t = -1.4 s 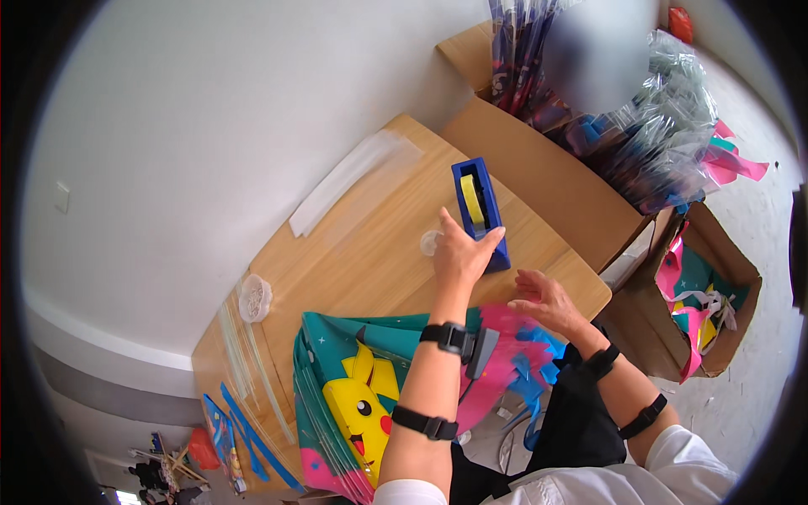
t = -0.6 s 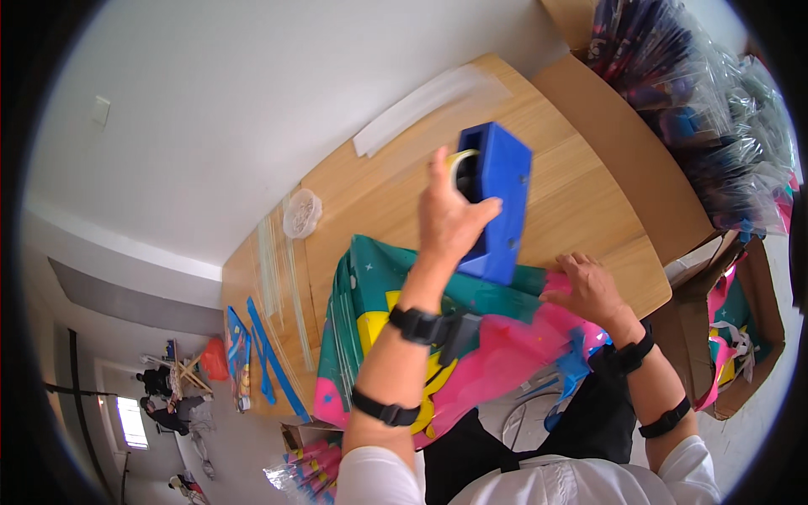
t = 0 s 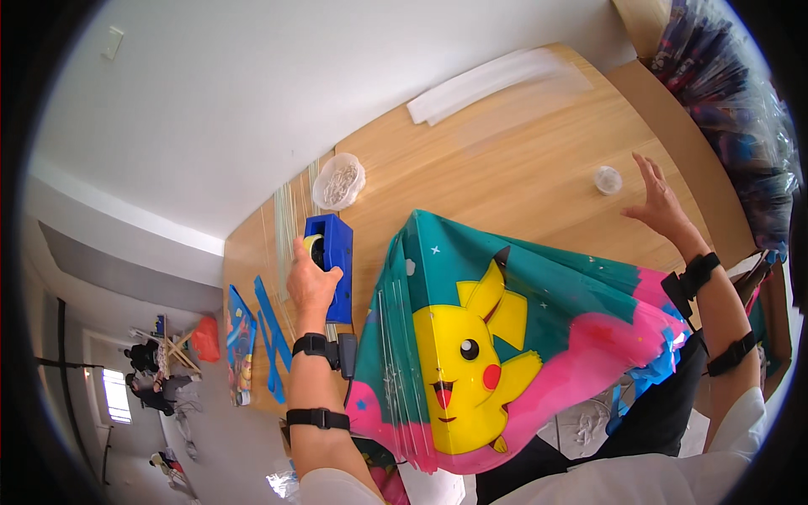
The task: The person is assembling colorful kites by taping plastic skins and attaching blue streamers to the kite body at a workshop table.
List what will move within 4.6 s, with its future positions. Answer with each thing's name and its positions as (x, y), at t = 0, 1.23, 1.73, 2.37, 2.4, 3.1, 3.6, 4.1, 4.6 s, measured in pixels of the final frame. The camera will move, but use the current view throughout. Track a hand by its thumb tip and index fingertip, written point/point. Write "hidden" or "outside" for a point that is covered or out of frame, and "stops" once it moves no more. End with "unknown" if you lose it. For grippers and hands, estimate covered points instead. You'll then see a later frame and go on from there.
stack of Pikachu kites: (486, 347) (486, 347) (486, 347) (486, 347) (486, 347) (474, 344) (529, 254) (535, 258) (536, 245)
small clear plastic cup: (607, 181) hidden (324, 324) (328, 300) stops
left hand: (333, 272)/(297, 238) (464, 374)/(458, 344) (335, 330)/(315, 313) (337, 339)/(312, 325) (341, 346)/(317, 331) (385, 366)/(364, 361) (418, 299)/(414, 293) (437, 277)/(425, 274) (536, 356)/(525, 331)
right hand: (628, 209)/(635, 155) (458, 378)/(449, 320) (524, 323)/(519, 303) (581, 354)/(580, 302) (587, 344)/(591, 291) (610, 311)/(614, 294) (672, 152)/(672, 142) (659, 175)/(657, 157) (578, 337)/(580, 300)

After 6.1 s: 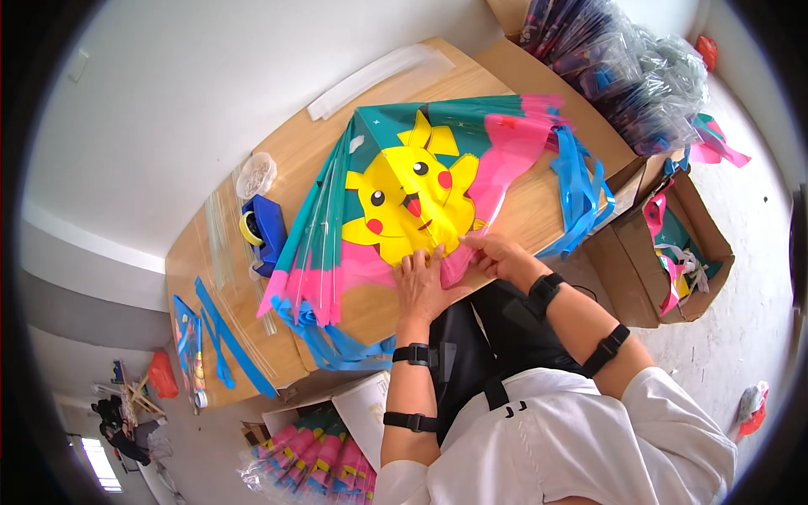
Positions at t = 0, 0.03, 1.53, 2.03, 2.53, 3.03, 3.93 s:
clear bowl of white connectors: (255, 175) (255, 175) (255, 175) (255, 176) (267, 148) (466, 172) (470, 172)
left hand: (464, 289)/(442, 248) (464, 289)/(443, 249) (414, 250)/(403, 253) (285, 185)/(271, 175) (283, 162)/(281, 154) (475, 226)/(475, 212) (272, 235)/(232, 224)
right hand: (464, 232)/(470, 245) (462, 235)/(468, 249) (450, 274)/(432, 241) (450, 286)/(436, 248) (449, 285)/(431, 246) (444, 274)/(434, 248) (443, 268)/(430, 236)

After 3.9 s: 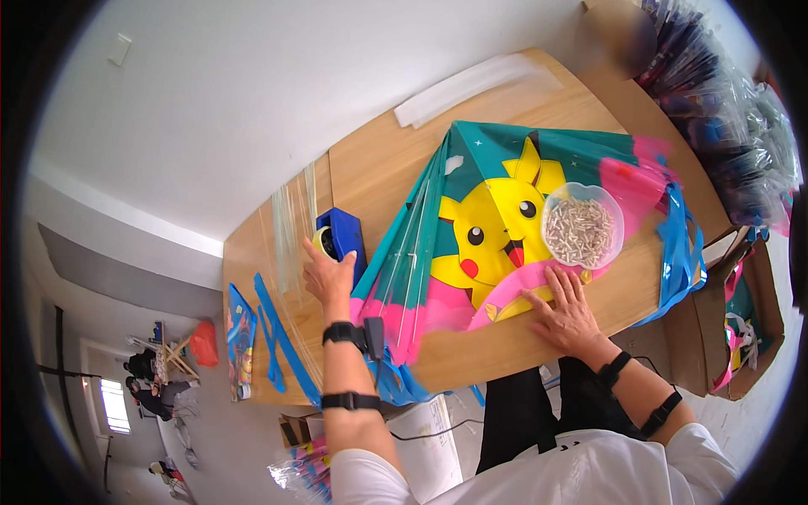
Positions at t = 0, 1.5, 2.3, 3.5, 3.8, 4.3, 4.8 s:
blue tape dispenser: (340, 245) (432, 395) (413, 300) (417, 272) stops
left hand: (350, 256)/(304, 240) (441, 415)/(386, 386) (424, 303)/(373, 274) (430, 273)/(382, 242) (449, 274)/(429, 247) (517, 319)/(520, 315) (528, 350)/(526, 334)
right hand: (533, 325)/(528, 290) (419, 236)/(429, 249) (542, 332)/(528, 305) (552, 303)/(532, 281) (553, 305)/(554, 274) (561, 312)/(562, 290) (567, 353)/(559, 329)

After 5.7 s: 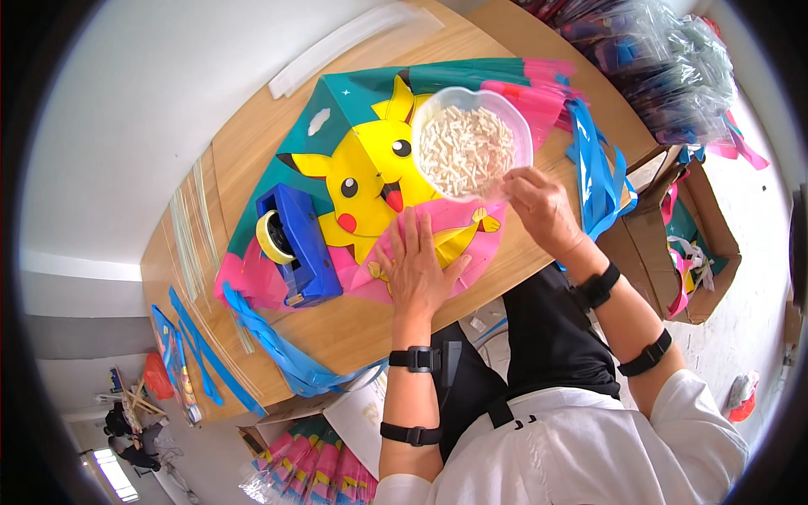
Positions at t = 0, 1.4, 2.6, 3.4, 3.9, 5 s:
blue tape dispenser: (298, 244) (298, 244) (298, 244) (289, 227) (289, 231) (290, 245)
clear bowl of white connectors: (470, 145) (465, 177) stops
left hand: (464, 257)/(423, 215) (415, 244)/(386, 223) (407, 308)/(389, 291) (309, 263)/(251, 263) (310, 264)/(253, 265) (417, 319)/(381, 294)
right hand: (513, 197)/(512, 194) (480, 290)/(475, 281) (461, 294)/(460, 279) (407, 310)/(403, 299) (397, 319)/(389, 292) (495, 330)/(490, 274)

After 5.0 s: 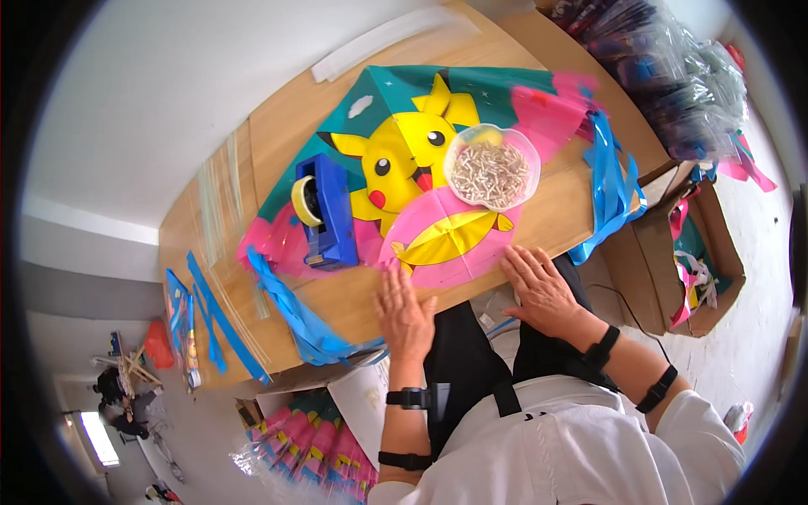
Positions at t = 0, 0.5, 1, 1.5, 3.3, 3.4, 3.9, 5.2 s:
bundle of blue streamers: (222, 322) (222, 322) (222, 322) (219, 317) (226, 340) (232, 345) (284, 394) (450, 402)
left hand: (434, 298)/(403, 269) (414, 320)/(394, 305) (256, 368)/(257, 373) (261, 351)/(254, 363) (241, 355)/(239, 348) (256, 363)/(253, 356) (345, 428)/(340, 421) (354, 383)/(367, 380)
right hand: (506, 315)/(507, 261) (485, 322)/(464, 298) (458, 341)/(444, 338) (452, 333)/(442, 331) (289, 343)/(302, 378) (280, 345)/(291, 378) (242, 311)/(240, 313) (516, 348)/(503, 352)

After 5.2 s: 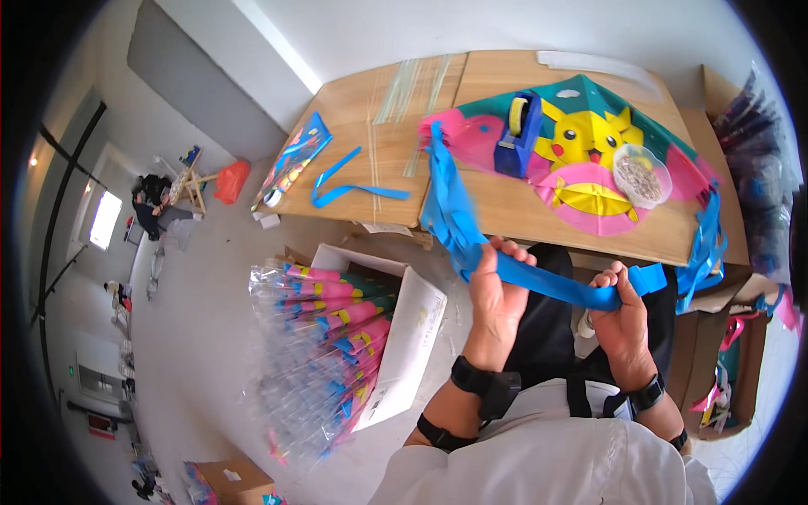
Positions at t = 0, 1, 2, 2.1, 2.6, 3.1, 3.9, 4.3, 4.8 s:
bundle of blue streamers: (562, 287) (608, 292) (609, 274) (605, 281) (604, 286) (608, 277) stops
left hand: (484, 239)/(499, 241) (604, 315)/(605, 323) (615, 275)/(618, 267) (621, 276)/(611, 268) (624, 263)/(612, 241) (585, 239)/(582, 244) (489, 162)/(495, 142) (467, 170)/(462, 154) (421, 114)/(414, 116)
right hand: (628, 268)/(618, 268) (615, 284)/(594, 289) (599, 289)/(592, 282) (595, 292)/(591, 282) (600, 288)/(590, 290) (602, 280)/(592, 286) (598, 281)/(592, 286) (600, 284)/(594, 289) (597, 288)/(590, 294)

